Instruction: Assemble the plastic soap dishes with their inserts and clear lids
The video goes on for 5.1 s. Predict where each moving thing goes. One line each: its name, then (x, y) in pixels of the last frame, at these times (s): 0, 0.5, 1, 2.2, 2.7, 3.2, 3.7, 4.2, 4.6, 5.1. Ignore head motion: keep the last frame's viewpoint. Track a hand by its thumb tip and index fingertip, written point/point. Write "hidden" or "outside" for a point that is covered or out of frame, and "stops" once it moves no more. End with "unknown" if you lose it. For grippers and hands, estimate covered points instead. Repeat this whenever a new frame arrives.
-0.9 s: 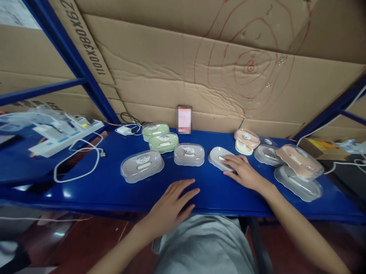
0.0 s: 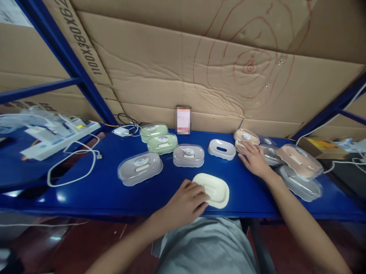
small gray soap dish shell: (221, 149) (221, 149) (221, 149) (221, 149) (221, 149) (235, 163) (218, 194) (219, 192) (218, 193) (214, 193)
cream soap dish insert: (211, 190) (207, 183) (203, 180) (206, 174) (212, 169) stops
cream soap dish insert: (241, 147) (241, 147) (242, 148) (218, 192) (219, 192) (217, 196) hidden hidden hidden hidden
small clear lid with sticker: (246, 136) (246, 136) (246, 136) (246, 136) (246, 136) (246, 136) (246, 136) (236, 140) (233, 142) (226, 162)
left hand: (206, 202)/(209, 202) (206, 200)/(210, 195) (201, 191)/(206, 191) (202, 191)/(203, 188) (211, 211)/(210, 202) (208, 208)/(207, 204) (210, 212)/(214, 199) (210, 210)/(215, 199) (209, 209)/(215, 199) (208, 209)/(209, 183)
right hand: (241, 152)/(237, 146) (238, 155)/(238, 150) (252, 147)/(250, 150) (227, 198)/(227, 173) (231, 176)/(226, 162) (247, 183)/(243, 172) (231, 213)/(223, 200) (237, 153)/(237, 143) (232, 152)/(235, 140) (232, 180)/(229, 160)

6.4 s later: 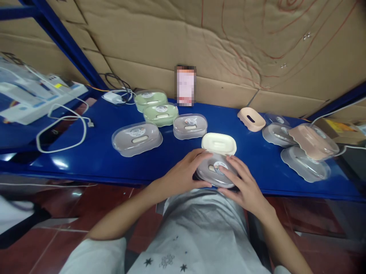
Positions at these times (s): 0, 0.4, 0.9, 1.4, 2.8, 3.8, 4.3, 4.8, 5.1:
small gray soap dish shell: (216, 173) (216, 173) (215, 175) (219, 174) (223, 125) stops
cream soap dish insert: (219, 144) (219, 144) (219, 144) (219, 144) (219, 172) hidden hidden hidden hidden
small peach soap dish shell: (251, 119) (251, 119) (251, 119) (251, 119) (242, 155) (220, 168) (219, 168) (216, 164) (214, 163)
small clear lid with sticker: (219, 167) (218, 168) (217, 170) (221, 169) (224, 119) stops
small clear lid with sticker: (278, 119) (278, 119) (278, 119) (278, 119) (278, 119) (273, 119) (237, 118) (238, 120) (249, 127)
left hand: (211, 187)/(214, 157) (211, 187)/(215, 156) (212, 188)/(217, 158) (213, 186)/(215, 151) (209, 181)/(217, 162) (211, 182)/(217, 170) (210, 180)/(217, 170) (207, 176)/(212, 169) (206, 177)/(208, 149)
right hand: (220, 188)/(219, 168) (219, 189)/(219, 168) (221, 191)/(222, 173) (227, 187)/(230, 170) (242, 171)/(239, 162) (260, 115)/(267, 118) (237, 130)/(238, 115) (235, 128)/(243, 119) (247, 144)/(255, 127)

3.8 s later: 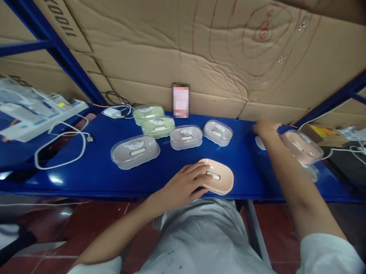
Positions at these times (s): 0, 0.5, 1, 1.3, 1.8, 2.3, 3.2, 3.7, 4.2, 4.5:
small gray soap dish shell: (218, 134) (218, 134) (218, 134) (218, 134) (218, 134) (218, 134) (217, 139) (219, 142) (217, 140) (217, 137)
small peach soap dish shell: (215, 176) (215, 176) (211, 172) (210, 171) (211, 174) (211, 176) (206, 171) stops
small clear lid with sticker: (218, 129) (218, 129) (218, 129) (218, 129) (218, 129) (218, 129) (218, 133) (220, 137) (236, 129) (236, 129)
small clear lid with sticker: (263, 127) (230, 127) (231, 129) (240, 136) (213, 170) (213, 171) (208, 166) stops
small gray soap dish shell: (186, 139) (186, 139) (186, 139) (186, 139) (186, 139) (186, 139) (190, 138) (192, 140) stops
left hand: (207, 190)/(213, 179) (206, 189)/(213, 178) (203, 185)/(208, 177) (203, 185)/(204, 158) (207, 189)/(205, 156) (205, 188)/(208, 158) (192, 142)/(195, 132) (196, 141)/(198, 132) (198, 141)/(194, 139) (194, 149)/(193, 144)
right hand: (251, 124)/(258, 126) (231, 138)/(231, 125) (229, 137)/(236, 128) (239, 152)/(245, 136) (222, 189)/(218, 167) (220, 189)/(218, 168) (215, 148)/(216, 131) (222, 140)/(221, 128) (214, 149)/(213, 140) (220, 142)/(216, 137)

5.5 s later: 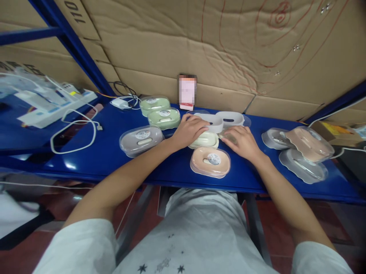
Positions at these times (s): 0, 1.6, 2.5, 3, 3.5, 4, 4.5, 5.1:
cream soap dish insert: (230, 139) (220, 125) (253, 128) stops
small gray soap dish shell: (209, 122) (198, 113) (206, 115) (202, 113) stops
cream soap dish insert: (205, 140) (214, 129) (229, 133) stops
large peach soap dish shell: (309, 145) (309, 145) (315, 147) (277, 126) (221, 118) (209, 118) (201, 113) (211, 113)
large clear lid with sticker: (314, 138) (314, 138) (319, 142) (280, 122) (225, 114) (233, 111) (230, 110) (231, 109)
left hand: (206, 129)/(209, 127) (202, 130)/(203, 130) (200, 133)/(207, 130) (210, 161)/(219, 148) (215, 144)/(213, 127) (210, 126)/(201, 103) (202, 117)/(191, 101) (209, 126)/(198, 102)
right hand: (221, 139)/(221, 134) (230, 133)/(223, 123) (275, 126)/(286, 117) (268, 133)/(283, 119) (219, 128)/(225, 107) (226, 120)/(226, 99) (227, 111)/(224, 99) (221, 117)/(218, 117)

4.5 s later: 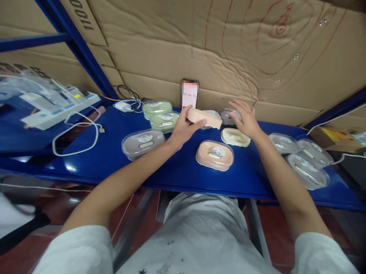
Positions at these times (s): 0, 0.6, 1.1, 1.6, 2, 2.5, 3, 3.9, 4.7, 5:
small peach soap dish shell: (214, 156) (214, 156) (214, 156) (214, 156) (218, 155) (214, 151) (219, 149) (216, 129) (220, 109) (217, 111)
small clear lid with sticker: (217, 151) (217, 151) (217, 151) (217, 151) (219, 149) (216, 143) (234, 132) hidden (233, 131) (233, 131)
large peach soap dish shell: (204, 118) (214, 118) (227, 110) stops
large cream soap dish insert: hidden (207, 128) (206, 120) (233, 129) (231, 131) stops
left hand: (204, 121)/(194, 105) (211, 130)/(201, 107) (206, 122)/(198, 109) (220, 159)/(225, 132) (213, 166)/(224, 145) (215, 159)/(218, 130) (214, 157)/(219, 149) (215, 141)/(218, 138) (216, 164)/(220, 153) (214, 156)/(214, 154)
right hand: (229, 115)/(227, 104) (224, 122)/(221, 122) (226, 118)/(220, 111) (236, 135)/(233, 131) (231, 135)/(227, 133) (218, 152)/(211, 140) (234, 133)/(231, 126) (217, 145)/(213, 133) (230, 115)/(224, 108) (223, 129)/(217, 125)

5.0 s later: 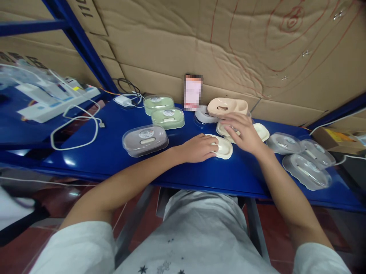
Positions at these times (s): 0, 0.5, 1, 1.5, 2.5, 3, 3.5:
large gray soap dish shell: (145, 142) (145, 142) (149, 141) (198, 154) (203, 152) (206, 148) (233, 122)
large clear lid with sticker: (146, 135) (146, 135) (146, 133) (198, 147) (257, 119) (264, 129) (264, 129)
cream soap dish insert: (221, 148) (227, 136) (239, 100) stops
left hand: (216, 154)/(216, 152) (219, 138)/(218, 137) (156, 143)/(153, 122) (200, 163)/(205, 144) (250, 126)/(260, 115) (236, 123)/(246, 117) (219, 161)/(217, 153)
right hand: (226, 127)/(219, 123) (220, 140)/(217, 135) (243, 104)/(241, 103) (202, 168)/(197, 152) (202, 165)/(196, 157) (209, 154)/(203, 149) (233, 134)/(232, 123)

